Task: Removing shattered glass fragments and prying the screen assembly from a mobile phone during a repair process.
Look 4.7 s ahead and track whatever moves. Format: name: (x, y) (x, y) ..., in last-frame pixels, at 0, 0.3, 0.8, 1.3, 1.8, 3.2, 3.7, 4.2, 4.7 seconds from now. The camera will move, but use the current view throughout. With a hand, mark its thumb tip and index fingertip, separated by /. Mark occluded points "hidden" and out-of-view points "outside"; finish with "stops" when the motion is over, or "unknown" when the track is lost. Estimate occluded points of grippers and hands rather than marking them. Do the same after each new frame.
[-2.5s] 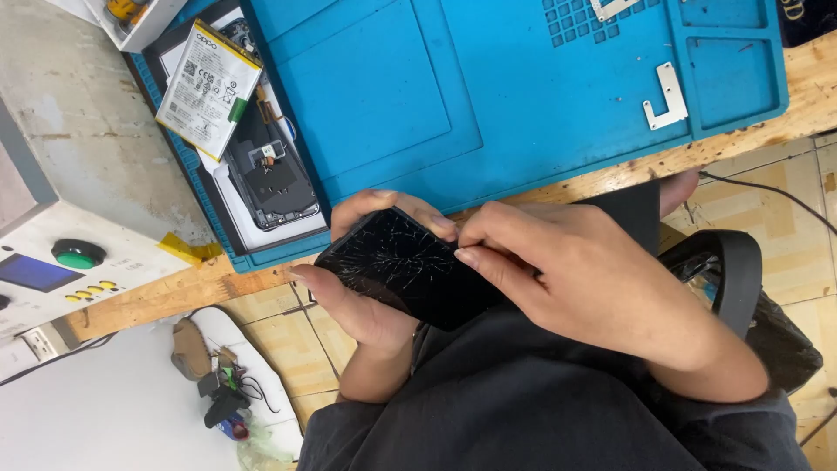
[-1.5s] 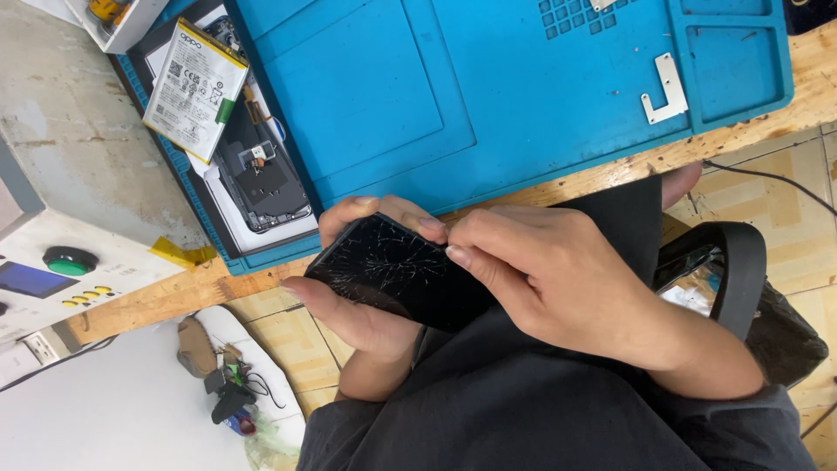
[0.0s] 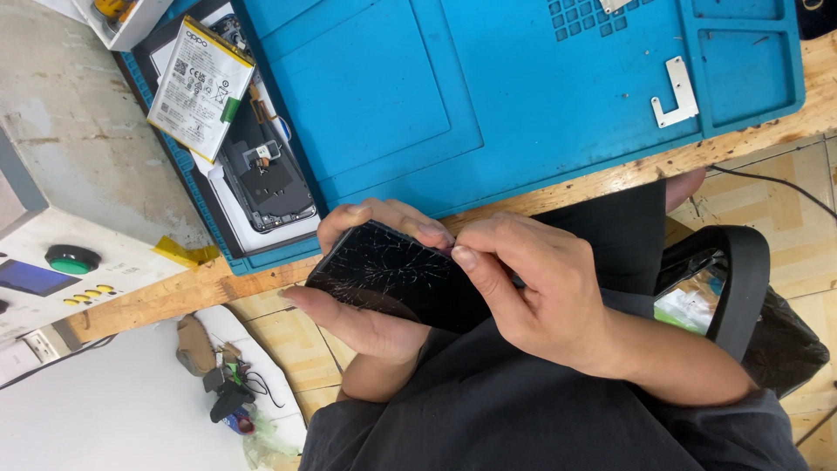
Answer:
black phone with shattered screen: (398, 276) (397, 277) (390, 261) (379, 256) (376, 259) (375, 242) (363, 251) (369, 251) (385, 266)
left hand: (287, 297)/(369, 212) (287, 301)/(364, 220) (295, 296)/(363, 215) (283, 293)/(352, 212) (282, 297)/(353, 220) (277, 265)/(363, 185) (280, 281)/(366, 204) (283, 284)/(368, 202) (284, 264)/(367, 206)
right hand: (464, 251)/(460, 258) (463, 258)/(459, 263) (461, 251)/(456, 258) (451, 250)/(453, 253) (456, 259)/(455, 259) (456, 235)/(456, 238) (432, 239)/(436, 230) (431, 225)/(431, 225) (509, 234)/(512, 218)

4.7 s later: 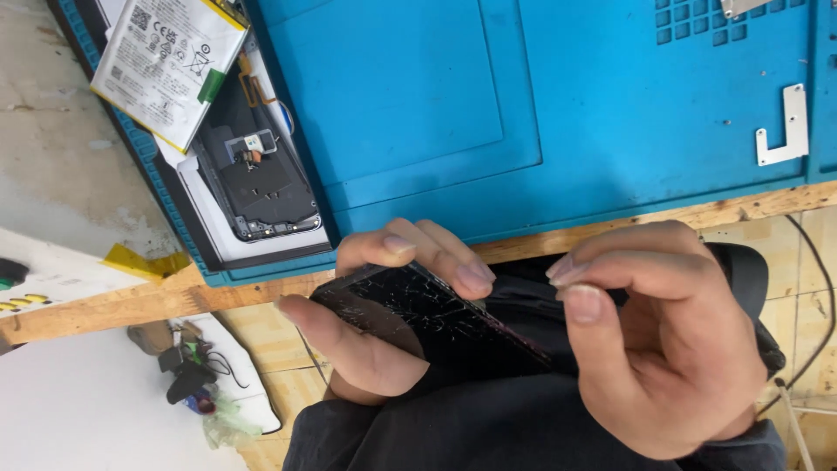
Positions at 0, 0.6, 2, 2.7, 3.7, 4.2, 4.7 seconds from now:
left hand: (288, 310)/(413, 248) (280, 294)/(401, 256) (289, 297)/(430, 251) (294, 311)/(432, 252) (290, 323)/(419, 259) stops
right hand: (582, 288)/(586, 266) (551, 371)/(538, 300) (499, 323)/(502, 316) (505, 308)/(503, 314) (507, 312)/(500, 317) (510, 308)/(503, 314) (512, 309)/(505, 311)

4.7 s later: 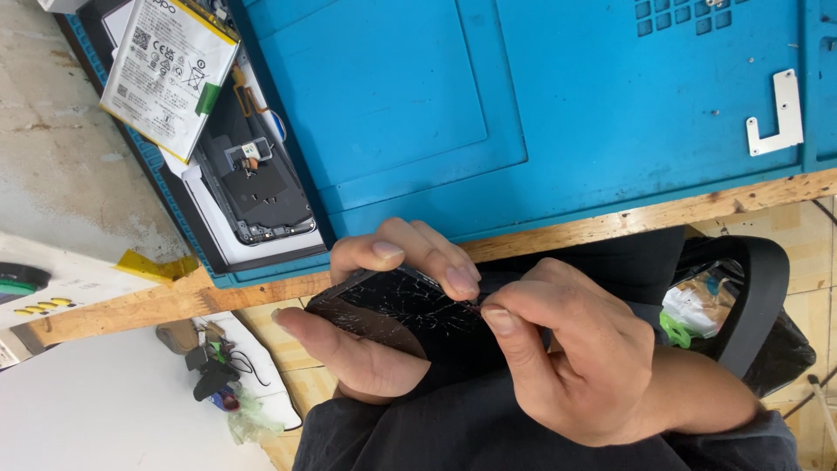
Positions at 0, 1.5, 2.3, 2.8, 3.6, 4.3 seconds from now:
black phone with shattered screen: (411, 321) (427, 337) (422, 337) (422, 337) (382, 329) (377, 366)
left hand: (282, 319)/(397, 256) (292, 331)/(429, 254) (285, 336)/(418, 257) (286, 336)/(418, 259) (255, 285)/(336, 221) (253, 319)/(325, 268)
right hand: (497, 307)/(492, 310) (488, 310)/(494, 314) (497, 307)/(492, 312) (488, 307)/(491, 313) outside outside

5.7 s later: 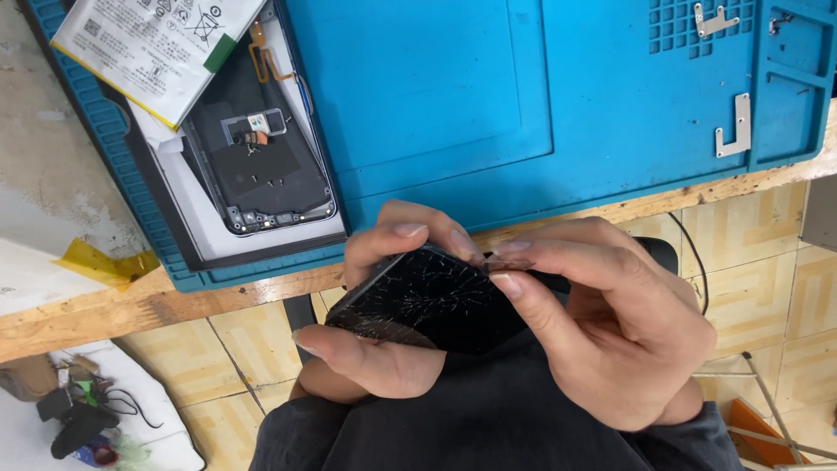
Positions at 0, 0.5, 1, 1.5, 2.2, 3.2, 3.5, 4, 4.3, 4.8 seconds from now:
black phone with shattered screen: (429, 304) (433, 300) (432, 302) (433, 300) (443, 301) (457, 348) (478, 334) (516, 303) (503, 301) (499, 306)
double-edged razor blade: (504, 264) (504, 267) (496, 269) (477, 263) (496, 253) (462, 111) stops
left hand: (301, 331)/(421, 237) (303, 353)/(427, 240) (308, 354)/(428, 241) (321, 351)/(444, 238) (321, 336)/(444, 232) (305, 307)/(450, 252) (334, 314)/(485, 255) (402, 311)/(524, 238) (378, 317)/(509, 236) (371, 329)/(502, 244)
right hand: (495, 280)/(519, 250) (495, 276)/(519, 254) (494, 272)/(520, 260) (491, 265)/(505, 253) (491, 272)/(517, 244) (575, 106)/(558, 67) (533, 347)/(542, 313) (546, 294)/(544, 284) (544, 280)/(547, 277) (551, 285)/(547, 288)

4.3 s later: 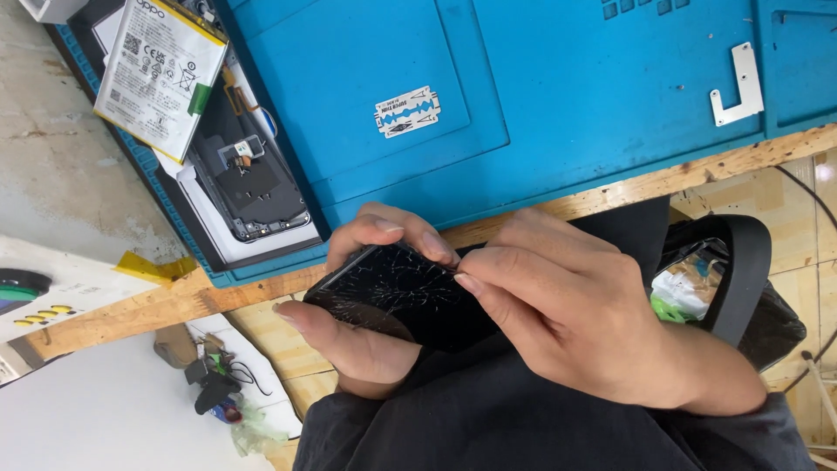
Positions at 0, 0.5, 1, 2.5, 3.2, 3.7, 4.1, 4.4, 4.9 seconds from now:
left hand: (283, 311)/(402, 237) (284, 320)/(391, 245) (287, 321)/(380, 239) (291, 313)/(400, 236) (287, 318)/(386, 236) (283, 321)/(375, 239) (282, 323)/(375, 240) (284, 321)/(374, 240) (281, 313)/(387, 238)

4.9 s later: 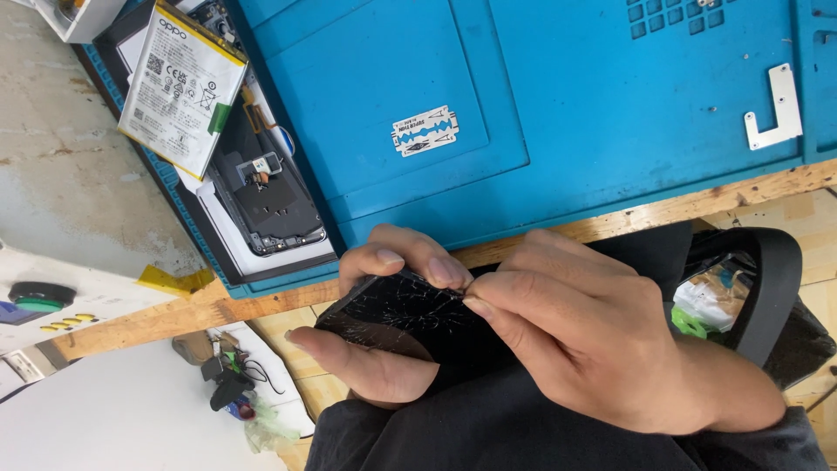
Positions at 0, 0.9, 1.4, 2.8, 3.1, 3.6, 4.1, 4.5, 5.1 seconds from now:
black phone with shattered screen: (413, 323) (412, 323) (410, 322) (412, 341) (453, 399) outside outside outside outside
left hand: (296, 335)/(403, 263) (297, 341)/(394, 263) (295, 341)/(388, 262) (293, 354)/(409, 267) (330, 403)/(462, 306) outside/(591, 455) outside outside outside
right hand: (480, 303)/(477, 295) (470, 297)/(473, 300) (470, 295)/(471, 301) (455, 318)/(452, 286) (504, 347)/(515, 354) (650, 465)/(651, 466) outside outside outside

